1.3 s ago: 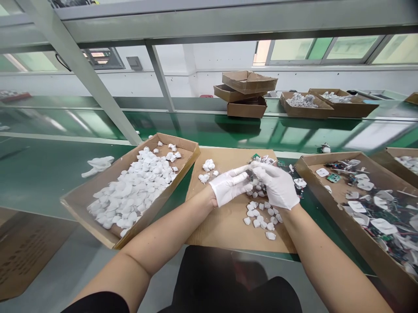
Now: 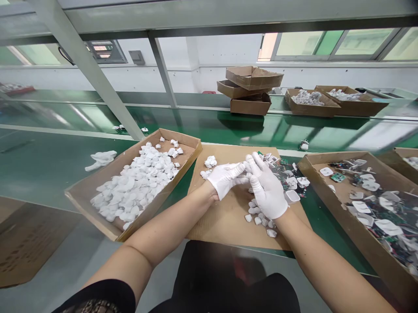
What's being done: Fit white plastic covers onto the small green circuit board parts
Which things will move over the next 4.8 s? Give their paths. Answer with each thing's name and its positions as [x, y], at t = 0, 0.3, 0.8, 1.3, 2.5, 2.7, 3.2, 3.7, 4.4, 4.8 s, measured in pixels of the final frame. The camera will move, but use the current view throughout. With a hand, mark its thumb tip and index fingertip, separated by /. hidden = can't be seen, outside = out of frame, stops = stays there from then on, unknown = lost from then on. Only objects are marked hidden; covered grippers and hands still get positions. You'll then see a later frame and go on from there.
white plastic cover: [245, 165] [243, 166] [244, 167] [245, 167] [250, 170] [249, 172] [247, 169] [246, 173] [250, 174] [250, 170]
left hand: [248, 165]/[250, 165] [248, 164]/[250, 166] [251, 174]/[253, 175] [249, 164]/[252, 166] [250, 167]/[250, 167] [248, 165]/[254, 171] [251, 167]/[255, 171] [255, 172]/[251, 174] [253, 170]/[253, 179] [256, 176]/[250, 177]
right hand: [251, 176]/[246, 156] [250, 174]/[243, 158] [253, 174]/[245, 169] [247, 177]/[250, 152] [244, 185]/[255, 148] [241, 186]/[248, 151] [253, 168]/[248, 161] [242, 177]/[240, 159] [245, 179]/[240, 165] [241, 179]/[238, 163]

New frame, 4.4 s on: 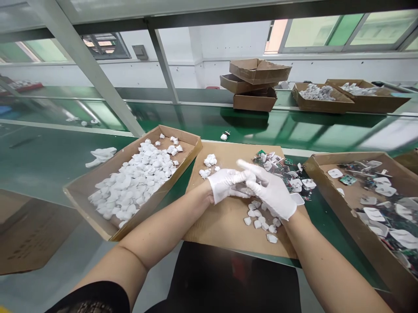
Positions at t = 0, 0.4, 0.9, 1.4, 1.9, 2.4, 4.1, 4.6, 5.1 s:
small green circuit board with wires: hidden hidden [248, 169] [251, 168] [250, 169] [251, 177] [248, 159] [246, 158] [232, 150]
white plastic cover: [250, 176] [250, 171] [250, 166] [255, 168] [256, 172] [256, 174] [252, 166] [247, 163] [237, 160]
left hand: [252, 172]/[252, 180] [256, 177]/[250, 178] [250, 167]/[251, 159] [247, 176]/[251, 164] [255, 180]/[255, 168] [255, 172]/[258, 176] [241, 167]/[247, 157] [241, 167]/[245, 154] [224, 152]/[229, 141]
right hand: [244, 181]/[239, 165] [240, 180]/[237, 162] [250, 171]/[252, 155] [251, 172]/[252, 160] [253, 171]/[258, 152] unknown

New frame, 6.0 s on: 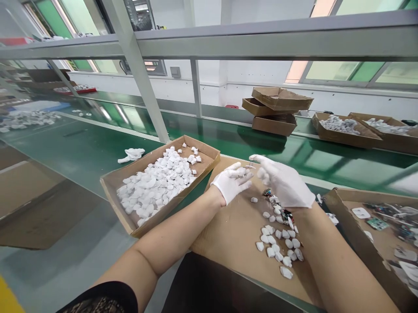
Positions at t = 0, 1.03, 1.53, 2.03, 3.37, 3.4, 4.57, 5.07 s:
small green circuit board with wires: [244, 170] [242, 180] [244, 188] [245, 179] hidden hidden hidden hidden
white plastic cover: [242, 172] hidden hidden [245, 178] [264, 189] [265, 189] hidden hidden
left hand: [238, 171]/[241, 160] [257, 179]/[256, 179] [264, 191]/[257, 186] [246, 168]/[245, 173] [263, 178]/[270, 189] [263, 180]/[270, 188] unknown
right hand: [261, 162]/[250, 160] [260, 182]/[242, 201] unknown

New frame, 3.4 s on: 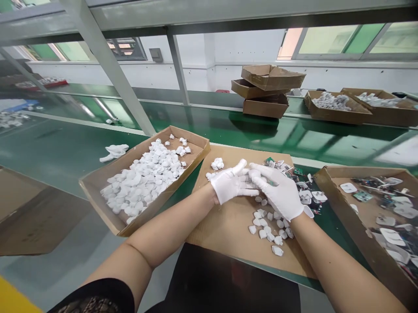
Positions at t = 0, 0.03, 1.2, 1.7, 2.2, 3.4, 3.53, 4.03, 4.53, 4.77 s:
small green circuit board with wires: hidden hidden hidden hidden [240, 162] [250, 169] [254, 167] [257, 166] [253, 168] [252, 169]
white plastic cover: [254, 175] [254, 175] hidden hidden [240, 166] [253, 171] [254, 171] [256, 174] [251, 174] [250, 176]

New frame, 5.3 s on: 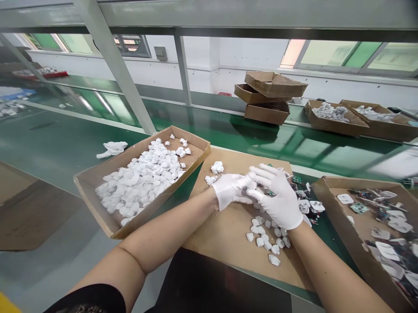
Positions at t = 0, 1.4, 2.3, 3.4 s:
small green circuit board with wires: hidden [231, 165] [240, 145] [240, 145]
white plastic cover: [251, 184] [232, 161] [232, 143] [232, 143]
left hand: [259, 176]/[258, 184] [240, 159]/[240, 165] [239, 163]/[240, 159] [249, 187]/[253, 175]

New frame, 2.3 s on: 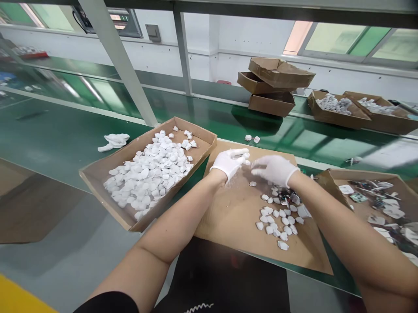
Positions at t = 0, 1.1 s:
left hand: [249, 156]/[249, 152] [257, 179]/[261, 168]
right hand: [253, 169]/[250, 167] [283, 170]/[278, 164]

